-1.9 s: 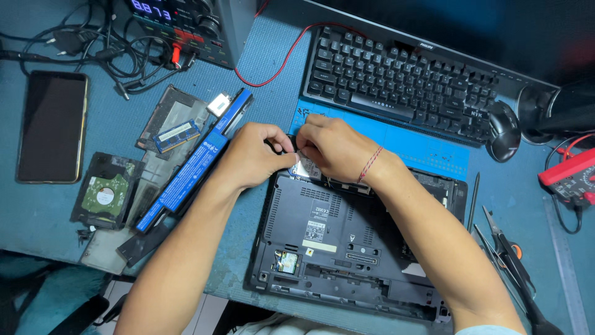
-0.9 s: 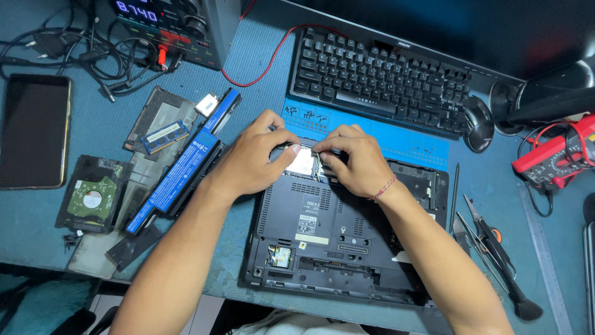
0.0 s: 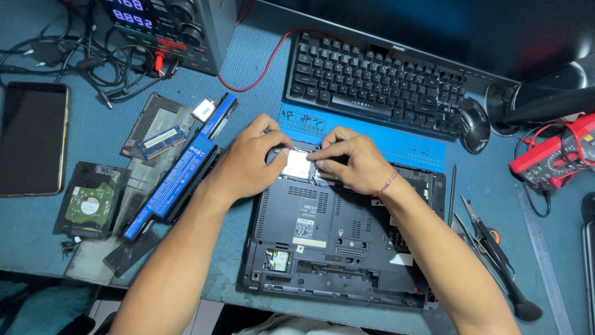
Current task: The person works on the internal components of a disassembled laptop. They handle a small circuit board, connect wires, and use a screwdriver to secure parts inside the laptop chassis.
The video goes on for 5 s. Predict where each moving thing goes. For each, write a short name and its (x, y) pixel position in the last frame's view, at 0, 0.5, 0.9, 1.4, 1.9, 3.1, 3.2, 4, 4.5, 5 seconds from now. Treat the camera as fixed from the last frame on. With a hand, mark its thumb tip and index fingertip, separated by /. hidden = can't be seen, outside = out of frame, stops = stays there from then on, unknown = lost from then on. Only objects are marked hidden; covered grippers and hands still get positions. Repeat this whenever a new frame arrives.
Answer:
thin antenna wires: (309, 154) (309, 153) (311, 152) (308, 156) (309, 152) (286, 151) (286, 150) (311, 154) (310, 154) (293, 155)
left hand: (285, 151)/(289, 148) (290, 156)/(294, 157) (291, 162)/(293, 163) (297, 165)/(299, 164) (271, 164)/(278, 153) (280, 176)/(281, 155) (279, 175)/(281, 155) (288, 176)/(292, 151) (278, 172)/(283, 152) (276, 172)/(272, 176)
right hand: (318, 164)/(311, 158) (313, 159)/(309, 154) (311, 159)/(311, 146) (313, 160)/(309, 152) (312, 155)/(307, 145) (293, 149)/(292, 149) (294, 148)/(292, 148) (320, 156)/(316, 154) (317, 158)/(314, 152) (300, 161)/(294, 156)

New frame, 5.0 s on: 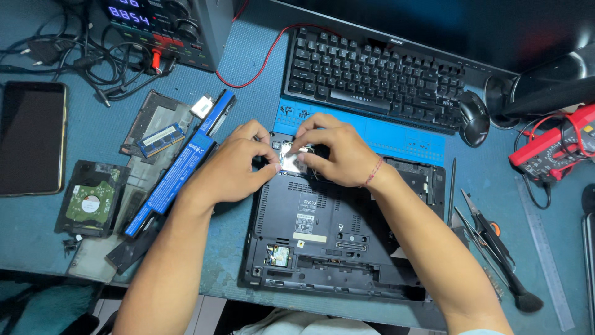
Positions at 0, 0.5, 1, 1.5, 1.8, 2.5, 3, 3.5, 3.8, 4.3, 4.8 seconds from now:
thin antenna wires: (292, 151) (288, 154) (283, 156) stops
left hand: (275, 167)/(271, 171) (277, 166)/(276, 165) (275, 161)/(275, 161) stops
right hand: (299, 156)/(293, 152) (280, 161)/(286, 161) (290, 163)/(285, 163) (294, 170)/(285, 169) (291, 163)/(283, 165) (284, 163)/(280, 161) (290, 166)/(280, 166) (288, 163)/(283, 164) (288, 164)/(285, 166) (294, 170)/(284, 168) (296, 167)/(284, 166)

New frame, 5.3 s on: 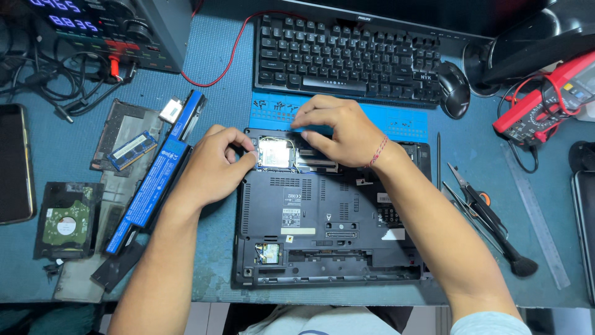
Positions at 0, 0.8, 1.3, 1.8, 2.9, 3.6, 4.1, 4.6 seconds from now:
left hand: (255, 156)/(251, 151) (259, 153)/(265, 138) (264, 157)/(266, 140) (273, 160)/(269, 144) (290, 162)/(281, 148) (272, 148)/(273, 140) (261, 140)/(263, 142) (263, 142)/(264, 141)
right hand: (305, 131)/(293, 130) (301, 140)/(294, 141) (297, 144)/(292, 143) (297, 149)/(290, 146) (309, 156)/(290, 152) (311, 146)/(303, 135) (298, 153)/(294, 147) (298, 153)/(286, 145)

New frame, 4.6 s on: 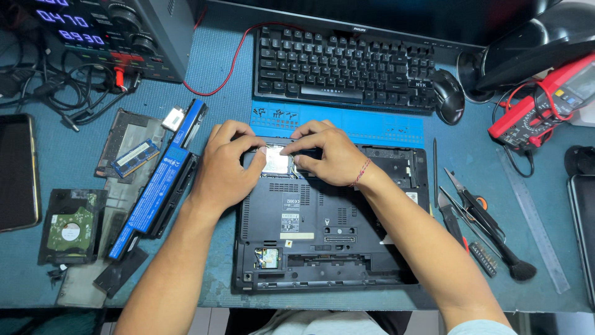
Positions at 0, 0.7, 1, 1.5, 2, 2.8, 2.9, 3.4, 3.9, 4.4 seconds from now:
left hand: (263, 149)/(263, 147) (258, 150)/(261, 141) (261, 155)/(262, 142) (262, 155)/(263, 143) (261, 156)/(264, 145) (263, 157)/(264, 146) (261, 157)/(261, 146) (237, 202)/(236, 196) (281, 307)/(231, 252) (274, 311)/(229, 260)
right hand: (297, 159)/(285, 151) (412, 166)/(417, 145) (409, 168)/(413, 152) (409, 168)/(412, 154) (410, 168)/(413, 154) (407, 166)/(410, 155) (406, 167)/(409, 154) (405, 165)/(407, 153) (406, 159)/(406, 151) (403, 149)/(404, 139)

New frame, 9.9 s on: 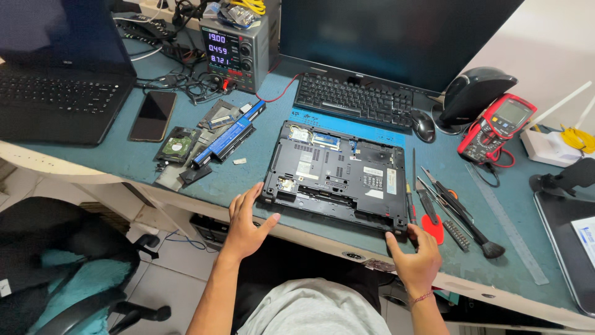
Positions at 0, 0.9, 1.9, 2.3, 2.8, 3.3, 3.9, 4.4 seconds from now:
right hand: (390, 235)/(408, 226) (403, 233)/(407, 224) stops

